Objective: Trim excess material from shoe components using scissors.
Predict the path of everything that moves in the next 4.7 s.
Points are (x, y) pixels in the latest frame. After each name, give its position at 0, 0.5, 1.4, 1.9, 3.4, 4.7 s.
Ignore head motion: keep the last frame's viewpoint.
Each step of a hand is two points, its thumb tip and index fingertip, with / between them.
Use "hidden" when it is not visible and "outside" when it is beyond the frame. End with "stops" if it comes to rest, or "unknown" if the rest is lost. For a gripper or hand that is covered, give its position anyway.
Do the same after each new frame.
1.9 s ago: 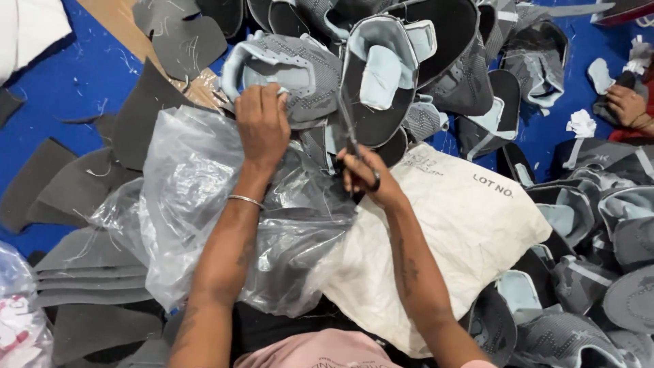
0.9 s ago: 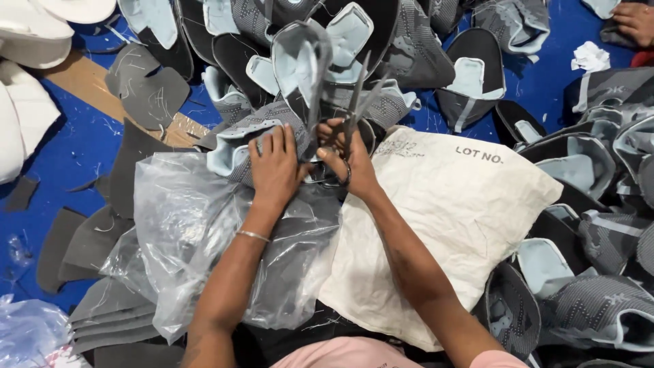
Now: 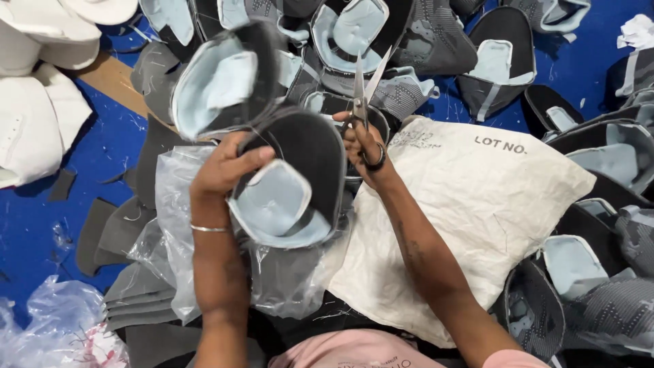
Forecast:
large metal scissors with black handles: (361, 110) (367, 135) (323, 147) (320, 147) (363, 106) (430, 86)
gray knit shoe upper with pale blue tongue: (289, 179) (301, 170) (284, 74) (245, 114) (243, 138) (307, 129)
gray knit shoe upper with pale blue tongue: (225, 82) (310, 92) (306, 109) (303, 115) (359, 100) (350, 70)
left hand: (268, 154)/(272, 157) (356, 198)/(319, 144) (212, 84)/(215, 70) (213, 150)/(224, 132) (179, 134)/(198, 140) (310, 134)/(309, 131)
right hand: (362, 124)/(338, 117) (357, 115)/(338, 103) (367, 173)/(303, 168) (355, 153)/(299, 156) (348, 140)/(341, 111) (392, 107)/(412, 79)

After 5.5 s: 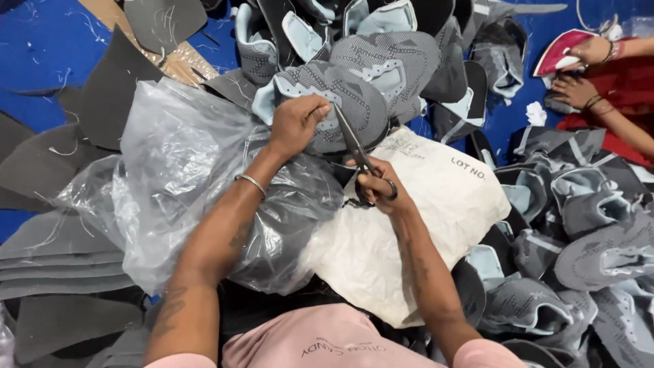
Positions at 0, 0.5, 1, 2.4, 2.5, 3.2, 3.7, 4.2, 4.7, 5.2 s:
large metal scissors with black handles: (362, 164) (373, 151) (361, 161) (362, 154) (360, 154) (354, 151) (369, 139) (362, 139) (390, 133) (424, 117)
gray knit shoe upper with pale blue tongue: (322, 105) (327, 97) (323, 94) (324, 90) (322, 90) (315, 88) (314, 83) (314, 85) (298, 83) (362, 115)
left hand: (327, 105)/(326, 106) (334, 121)/(328, 107) (321, 99)/(317, 99) (331, 112)/(328, 91) (334, 115)/(333, 91) (327, 102)/(322, 100) (319, 93)/(313, 87) (277, 67)/(263, 33) (272, 61)/(277, 80) (294, 85)/(303, 95)
right hand: (362, 174)/(349, 163) (382, 165)/(359, 152) (372, 172)/(349, 167) (371, 164)/(348, 161) (369, 164)/(347, 161) (365, 163)/(343, 158) (370, 153)/(356, 141) (357, 154)/(348, 145) (385, 161)/(369, 142) (386, 142)/(391, 112)

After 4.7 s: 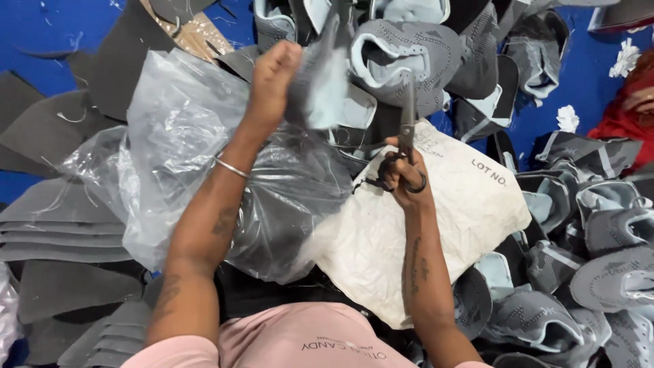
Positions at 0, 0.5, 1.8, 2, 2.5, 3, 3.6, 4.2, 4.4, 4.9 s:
large metal scissors with black handles: (407, 138) (444, 126) (394, 165) (393, 168) (390, 172) (395, 164) (383, 153) (371, 146) (381, 137) (412, 143)
gray knit shoe upper with pale blue tongue: (319, 77) (380, 117) (393, 105) (392, 104) (389, 115) (403, 122) (367, 71) (378, 95) (378, 88) (383, 101)
left hand: (295, 52)/(298, 72) (314, 79)/(322, 90) (345, 93)/(335, 65) (358, 107)/(345, 63) (362, 126)/(348, 100) (377, 145)/(384, 117) (326, 86)/(338, 71) (333, 88)/(337, 90) (335, 83)/(341, 86) (359, 110)/(366, 90)
right hand: (398, 167)/(384, 145) (402, 147)/(410, 117) (385, 141)/(388, 127) (383, 140)/(391, 121) (378, 147)/(381, 134) (392, 145)/(399, 131) (379, 172)/(392, 157) (370, 168)/(384, 145) (374, 162)/(386, 147) (386, 149)/(391, 144)

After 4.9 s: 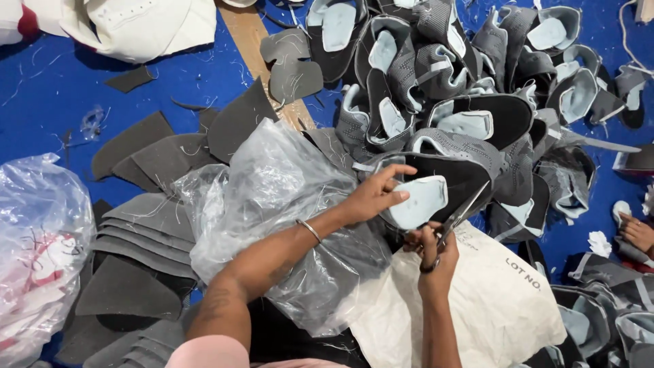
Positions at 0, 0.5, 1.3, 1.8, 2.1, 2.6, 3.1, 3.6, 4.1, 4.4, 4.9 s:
large metal scissors with black handles: (447, 228) (444, 207) (434, 246) (455, 246) (441, 244) (435, 249) (423, 238) (475, 233) (504, 226) (487, 222) (491, 221)
gray knit shoe upper with pale blue tongue: (427, 189) (412, 175) (422, 178) (423, 180) (421, 175) (417, 184) (413, 178) (423, 195) (446, 200) (433, 204) (429, 204)
left hand: (406, 193)/(413, 178) (401, 195)/(403, 191) (391, 207)/(410, 167) (389, 201)/(403, 167) (398, 191)/(405, 168) (395, 191)/(404, 188) (392, 185)/(402, 182) (397, 197)/(408, 194) (391, 192)/(380, 161) (408, 251)/(426, 231) (401, 217)/(403, 191)
right hand: (423, 229)/(427, 225) (409, 221)/(427, 209) (429, 257)/(445, 238) (439, 249)/(455, 239) (432, 255)/(447, 245) (436, 259)/(446, 241) (423, 253)/(431, 244) (438, 230)/(452, 225) (460, 227)/(470, 214) (452, 230)/(461, 217) (444, 231)/(456, 215)

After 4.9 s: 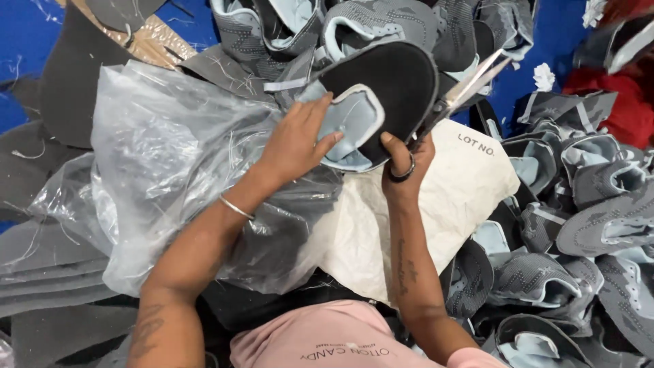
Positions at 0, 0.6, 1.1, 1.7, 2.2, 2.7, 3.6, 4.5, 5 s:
large metal scissors with black handles: (441, 107) (377, 156) (398, 165) (394, 146) (396, 150) (393, 142) (422, 103) (417, 99) (427, 98)
gray knit shoe upper with pale blue tongue: (366, 105) (353, 93) (355, 107) (352, 104) (356, 106) (352, 105) (355, 111) (365, 96) (376, 101)
left hand: (336, 133)/(330, 99) (321, 108)/(333, 100) (328, 121)/(334, 99) (330, 138)/(342, 97) (335, 142)/(348, 103) (331, 143)/(346, 103) (333, 151)/(340, 109) (386, 202)/(398, 170) (342, 106)/(345, 81)
right hand: (389, 135)/(401, 110) (369, 174)/(391, 155) (388, 178)/(404, 170) (403, 166)/(410, 140) (392, 163)/(408, 144) (390, 154)/(404, 134) (385, 123)/(398, 96) (392, 116)/(392, 96) (412, 110)/(408, 93)

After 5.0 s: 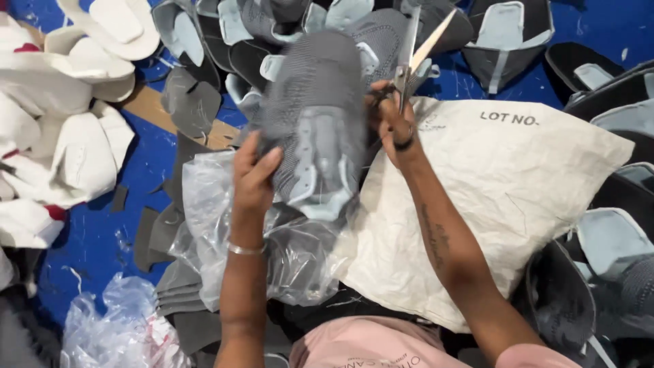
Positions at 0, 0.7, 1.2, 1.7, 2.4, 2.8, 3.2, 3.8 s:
large metal scissors with black handles: (402, 80) (414, 89) (406, 84) (382, 97) (336, 120) (335, 123) (316, 133) (314, 135)
gray knit shoe upper with pale blue tongue: (315, 123) (342, 107) (345, 101) (315, 86) (251, 90) (227, 91) (236, 84) (236, 80)
left hand: (276, 144)/(276, 122) (293, 143)/(290, 141) (325, 144)/(316, 129) (271, 133)/(273, 124) (223, 126)/(229, 122) (207, 137)/(207, 123) (223, 134)/(225, 117) (232, 131)/(236, 113)
right hand: (386, 102)/(381, 86) (389, 95)/(385, 88) (384, 104)/(382, 90) (339, 136)/(348, 113) (334, 145)/(340, 115) (328, 146)/(337, 119) (316, 153)/(321, 129) (326, 151)/(323, 137)

